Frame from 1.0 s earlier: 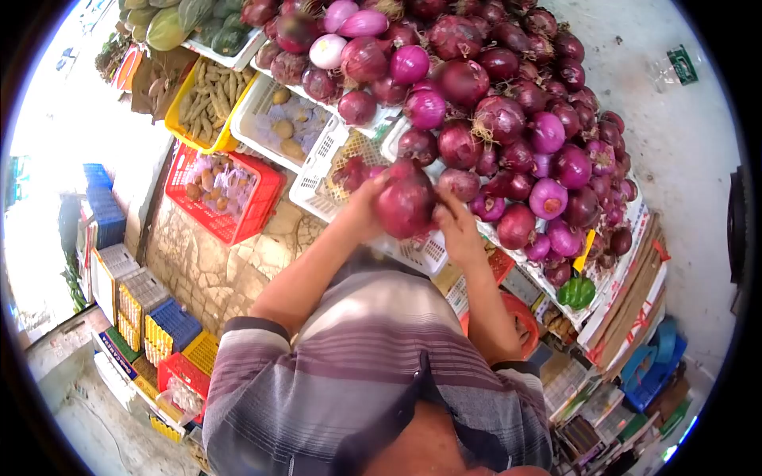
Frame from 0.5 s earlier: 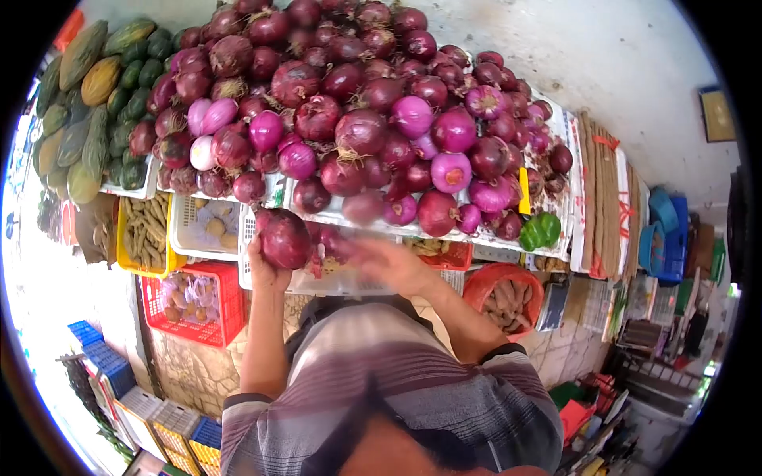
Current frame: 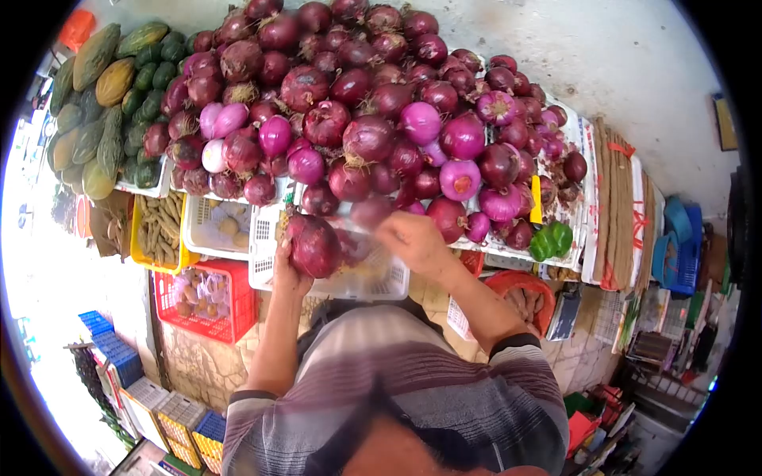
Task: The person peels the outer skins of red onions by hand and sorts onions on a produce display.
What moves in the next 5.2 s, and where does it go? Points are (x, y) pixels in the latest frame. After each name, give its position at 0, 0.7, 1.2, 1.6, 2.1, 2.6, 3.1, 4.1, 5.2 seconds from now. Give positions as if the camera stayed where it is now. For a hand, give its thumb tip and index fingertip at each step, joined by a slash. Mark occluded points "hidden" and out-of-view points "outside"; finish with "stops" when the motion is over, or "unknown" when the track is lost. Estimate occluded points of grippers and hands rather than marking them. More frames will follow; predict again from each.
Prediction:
large glossy red onion: (313, 245) (320, 255) (315, 256) (323, 247) (367, 133) (364, 139) stops
red onion with dry root tuft: (369, 139) (369, 139) (367, 132) (387, 91) (392, 85) (341, 88) hidden hidden (363, 86)
red onion with dull papery skin: (242, 61) (242, 61) (242, 61) (242, 61) (242, 61) (242, 61) (242, 61) (246, 59) (258, 189)
left hand: (284, 240)/(300, 222) (294, 250)/(305, 230) (290, 252)/(300, 230) (302, 243)/(308, 218) (370, 158)/(345, 124) (332, 181)/(314, 160) (277, 225)/(276, 215) (257, 231)/(253, 234) (242, 198)/(236, 176)
right hand: (380, 243)/(378, 220) (383, 249)/(382, 236) (365, 154)/(356, 114) (374, 99)/(382, 67) (384, 88)/(394, 63) (339, 95)/(338, 83) (296, 106)/(286, 65) (225, 76)/(238, 38) (250, 196)/(247, 161)

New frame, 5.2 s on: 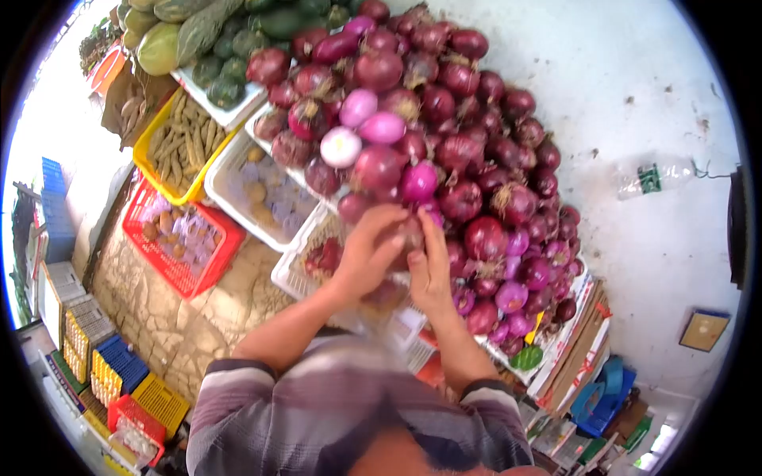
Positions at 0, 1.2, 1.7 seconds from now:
red onion with dull papery skin: (401, 236) (438, 113) (438, 113)
left hand: (400, 246)/(401, 216) (315, 240)/(304, 226) (317, 233)/(302, 217)
right hand: (413, 251)/(423, 214) (472, 131)/(492, 104) (511, 113)/(521, 87)

